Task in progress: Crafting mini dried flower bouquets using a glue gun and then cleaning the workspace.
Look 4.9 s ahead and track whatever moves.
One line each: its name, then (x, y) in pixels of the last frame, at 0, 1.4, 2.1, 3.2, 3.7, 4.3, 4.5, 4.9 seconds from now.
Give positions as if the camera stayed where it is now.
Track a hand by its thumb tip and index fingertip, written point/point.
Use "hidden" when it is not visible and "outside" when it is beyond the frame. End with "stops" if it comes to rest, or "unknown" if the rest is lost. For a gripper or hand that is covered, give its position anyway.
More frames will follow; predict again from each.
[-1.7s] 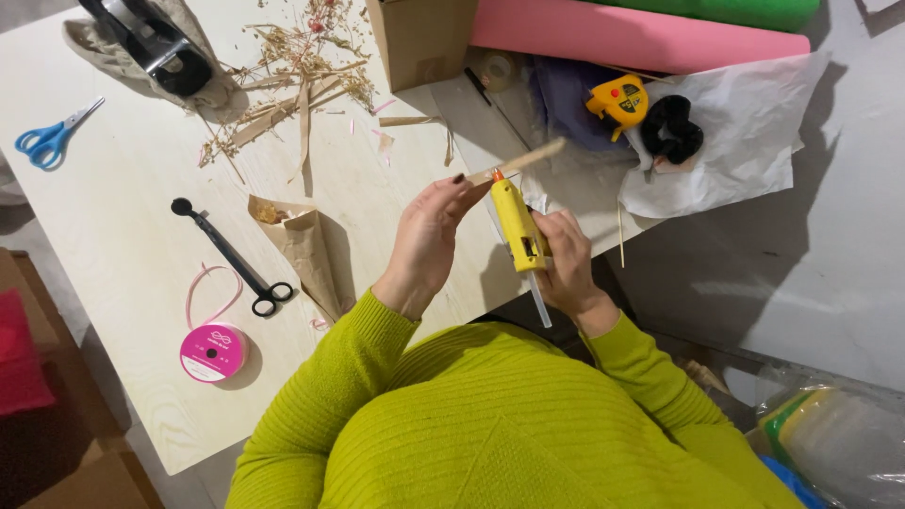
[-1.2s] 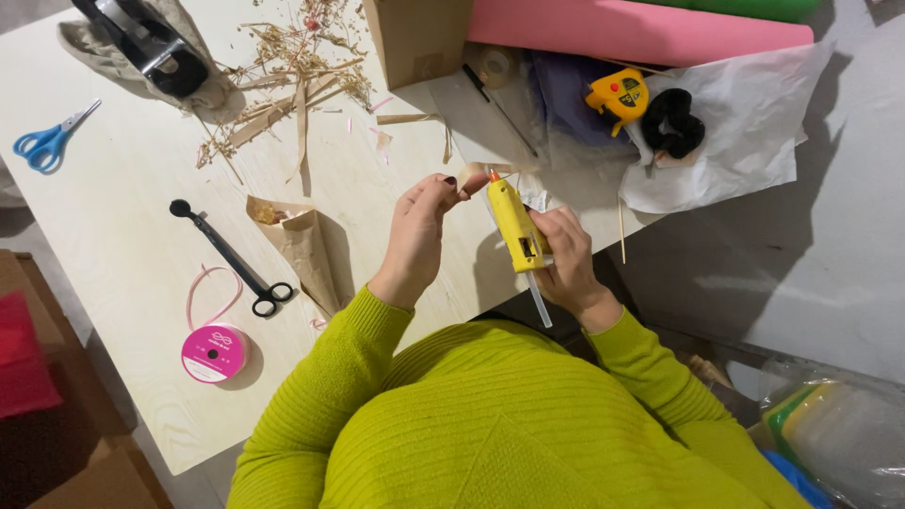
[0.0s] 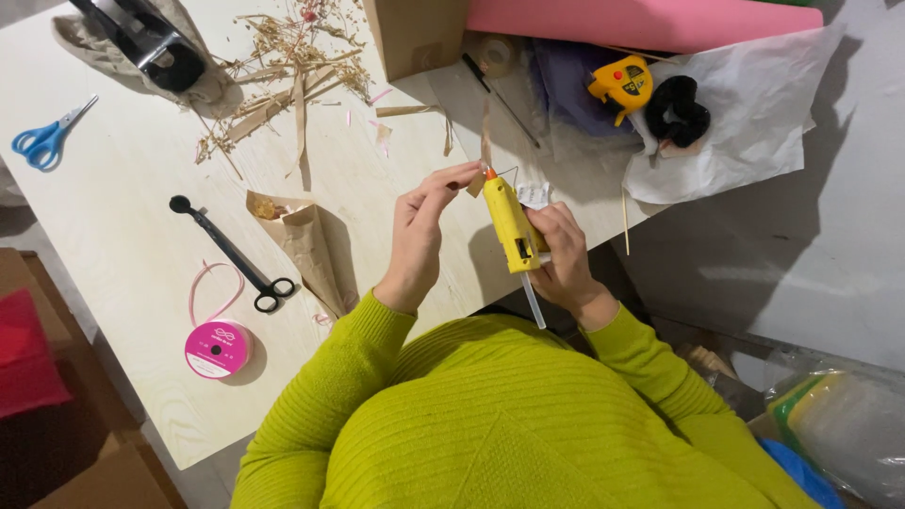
yellow glue gun: (511, 226) (560, 225) (724, 176) (469, 277) (415, 285) (420, 280) (425, 274) (413, 289)
brown paper strip: (484, 148) (484, 160) (493, 171) stops
mini bouquet in kraft paper cone: (298, 243) (298, 243) (298, 243) (353, 252) (338, 275) stops
left hand: (453, 185)/(475, 172) (444, 171)/(448, 169) (304, 270)/(235, 262) (417, 267)/(364, 213) (410, 280)/(341, 221) (409, 284)/(342, 222) (411, 286)/(349, 222) (410, 289)/(355, 226)
right hand: (510, 247)/(525, 213) (557, 246)/(567, 231) (722, 219)/(698, 187) (516, 278)/(509, 272) (477, 274)/(459, 262) (480, 272)/(472, 275) (479, 269)/(477, 274) (473, 278)/(460, 266)

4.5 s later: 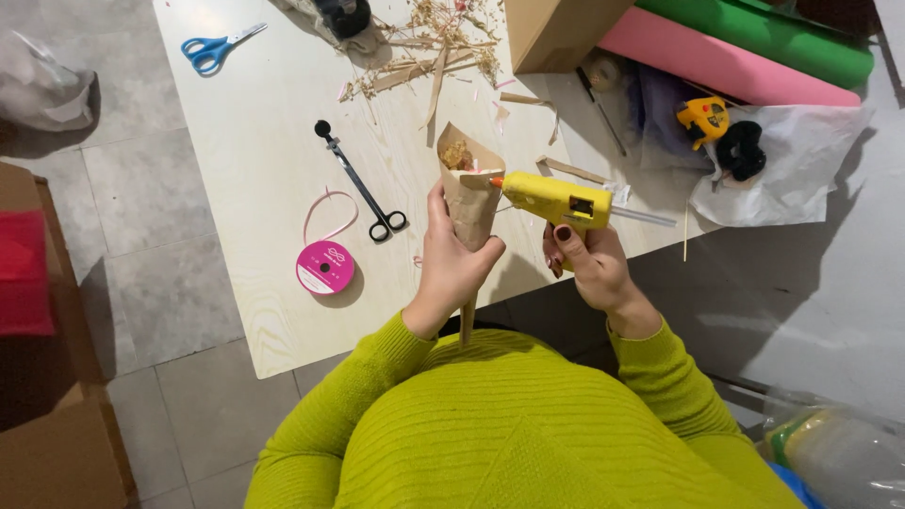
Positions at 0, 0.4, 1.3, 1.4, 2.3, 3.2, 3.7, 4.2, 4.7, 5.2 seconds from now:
yellow glue gun: (560, 201) (560, 205) (542, 205) (549, 214) (575, 171) (557, 178) stops
mini bouquet in kraft paper cone: (470, 201) (467, 202) (462, 202) (461, 203) (288, 208) (327, 223) (348, 231) (350, 233) (354, 231) (340, 232)
small pink ribbon bow: (417, 260) (417, 260) (417, 260) (417, 260) (417, 260) (408, 232) (320, 204) (326, 206) (327, 208) (313, 224)
left hand: (496, 237)/(450, 170) (493, 241)/(450, 176) (492, 238)/(445, 174) (487, 236)/(442, 177) (328, 239)/(287, 191) (371, 252)/(331, 211) (388, 254)/(346, 210) (390, 256)/(347, 212) (395, 260)/(348, 209) (394, 260)/(334, 206)
right hand: (563, 231)/(550, 241) (562, 234)/(542, 227) (547, 239)/(542, 249) (554, 243)/(549, 251) (600, 204)/(604, 160) (428, 241)/(433, 234) (352, 212)/(360, 200) (373, 208)/(372, 197) (370, 207)/(357, 168) (356, 222)/(330, 212)

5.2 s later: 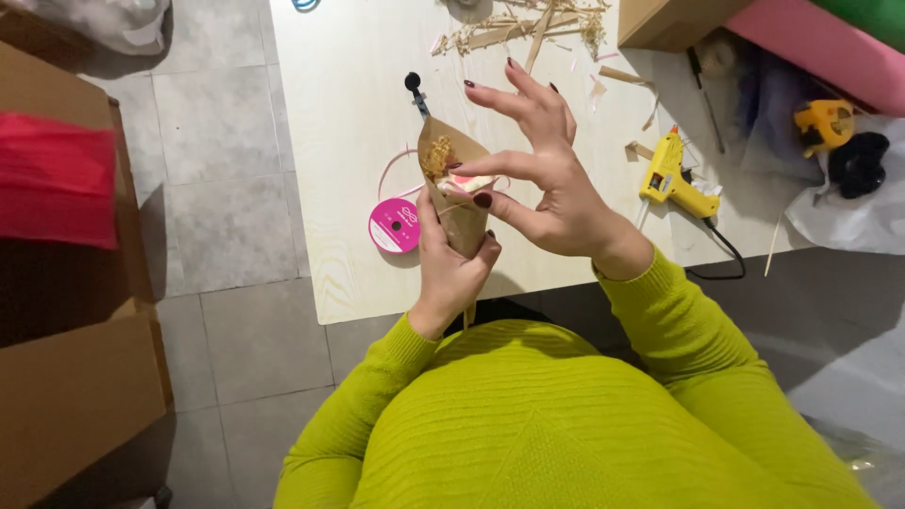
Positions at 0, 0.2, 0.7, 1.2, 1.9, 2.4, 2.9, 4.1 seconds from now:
mini bouquet in kraft paper cone: (458, 205) (459, 208) (459, 207) (465, 201) (470, 209) (474, 209) (482, 207) (497, 208)
small pink ribbon bow: (464, 197) (463, 199) (470, 202) (486, 207) (489, 204) (491, 203) (501, 204) (517, 201)
left hand: (494, 240)/(440, 176) (494, 238)/(441, 174) (495, 235)/(429, 179) (498, 228)/(442, 180) (514, 243)/(446, 181) (518, 247)/(456, 181) (515, 241)/(462, 177) (529, 241)/(474, 179)
right hand: (481, 197)/(460, 183) (471, 202)/(450, 193) (506, 223)/(530, 136) (460, 228)/(463, 230) (501, 254)/(485, 212) (507, 256)/(487, 193) (516, 268)/(498, 209) (530, 263)/(515, 208)

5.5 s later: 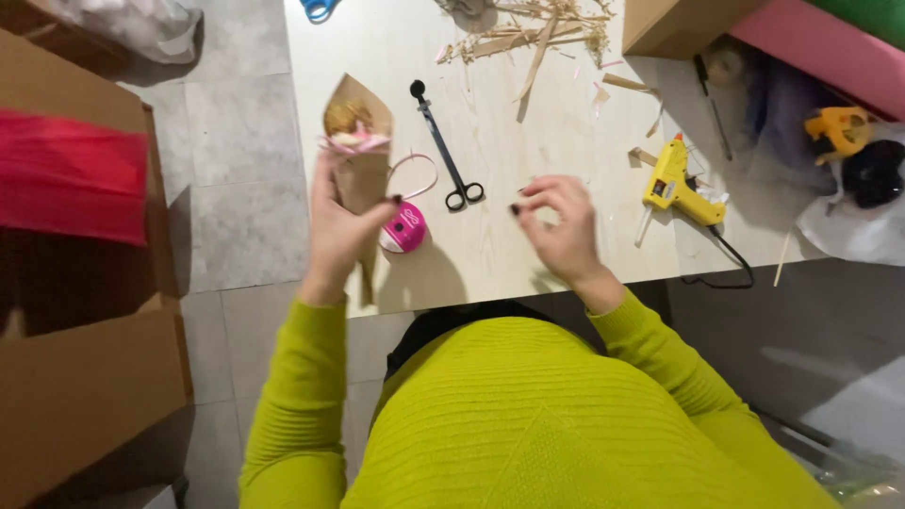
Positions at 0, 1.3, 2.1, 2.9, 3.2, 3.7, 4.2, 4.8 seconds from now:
mini bouquet in kraft paper cone: (358, 167) (338, 110) (363, 111) stops
small pink ribbon bow: (356, 143) (362, 83) (376, 78) stops
pink ribbon spool: (403, 228) (411, 213) (525, 163) (549, 229) (518, 218) (495, 201) (483, 165) (500, 216)
left hand: (391, 204)/(355, 142) (354, 152)/(314, 102) (517, 227)/(510, 121) (537, 277)/(543, 186) (511, 267)/(516, 174) (486, 240)/(494, 156) (489, 197)/(466, 127) (499, 265)/(493, 174)
right hand: (522, 209)/(531, 214) (408, 251)/(415, 184) (554, 180)/(518, 127) (557, 99)/(548, 110) (504, 182)/(505, 190) (493, 250)/(492, 266) (508, 261)/(505, 254) (522, 181)/(487, 161)

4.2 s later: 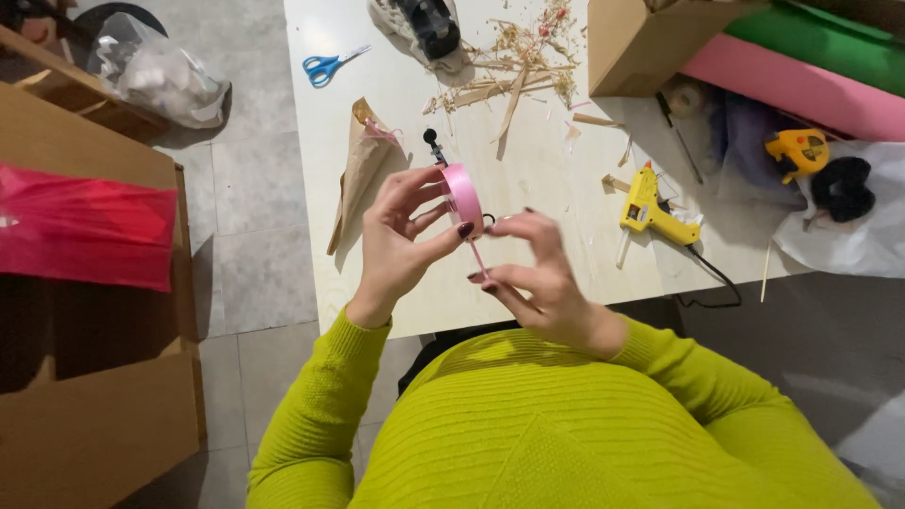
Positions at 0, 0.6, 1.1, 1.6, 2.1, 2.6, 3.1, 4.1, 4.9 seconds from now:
pink ribbon spool: (462, 201) (478, 244) (416, 266) stops
black wick trimmer scissors: (440, 157) (440, 157) (440, 157) (448, 232) (468, 249) stops
beige dried flower sprig: hidden hidden hidden hidden (437, 107) (451, 114) (507, 210) (515, 186) (515, 186)
pink dried flower sprig: hidden hidden hidden hidden hidden hidden hidden (537, 27) outside
left hand: (466, 228)/(444, 169) (474, 286)/(466, 208) (423, 288)/(416, 239) (394, 249)/(385, 218) (427, 113)/(428, 110) (427, 98)/(426, 95) (479, 189)/(470, 195) (504, 57)/(503, 62) (495, 57)/(493, 58)
right hand: (485, 284)/(481, 278) (499, 214)/(467, 197) (486, 248)/(486, 222) (469, 261)/(470, 247) (489, 142)/(492, 136) (566, 109)/(567, 108) (570, 108)/(577, 112) (534, 162)/(535, 158) (541, 167)/(543, 165)

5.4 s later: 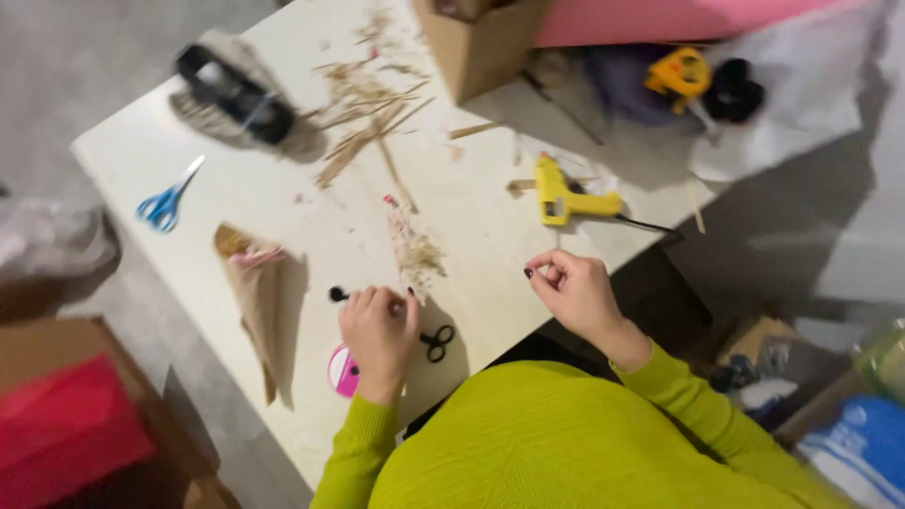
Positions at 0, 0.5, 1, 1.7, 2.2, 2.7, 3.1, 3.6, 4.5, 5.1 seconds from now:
yellow glue gun: (561, 198) (561, 198) (561, 198) (561, 198) (561, 198) (561, 198) (561, 198) (561, 198) (730, 134) (661, 162)
brown paper strip: (523, 185) (523, 185) (523, 185) (523, 185) (523, 185) (523, 185) (523, 185) (523, 185) (596, 161) (606, 124)
dark-handled hand tool: hidden hidden hidden hidden hidden hidden hidden (728, 148) (785, 152) (701, 180)
small white paper label: hidden hidden hidden hidden hidden hidden hidden (687, 142) (683, 140) (642, 95)
left hand: (409, 295)/(398, 312) (553, 287)/(545, 308) (707, 207)/(709, 219) (616, 256)/(586, 256) (580, 266)/(539, 280) (607, 257)/(566, 255) (631, 220)/(583, 225) (599, 223)/(591, 198) (699, 216)/(676, 164) (615, 217)/(610, 168)
right hand: (535, 275)/(535, 267) outside (769, 77)/(767, 74) (697, 92)/(694, 91) (725, 106)/(723, 105) (775, 154)/(773, 152) (780, 227)/(779, 225) (700, 177)/(711, 149) (758, 177)/(751, 162) (689, 193)/(703, 169)

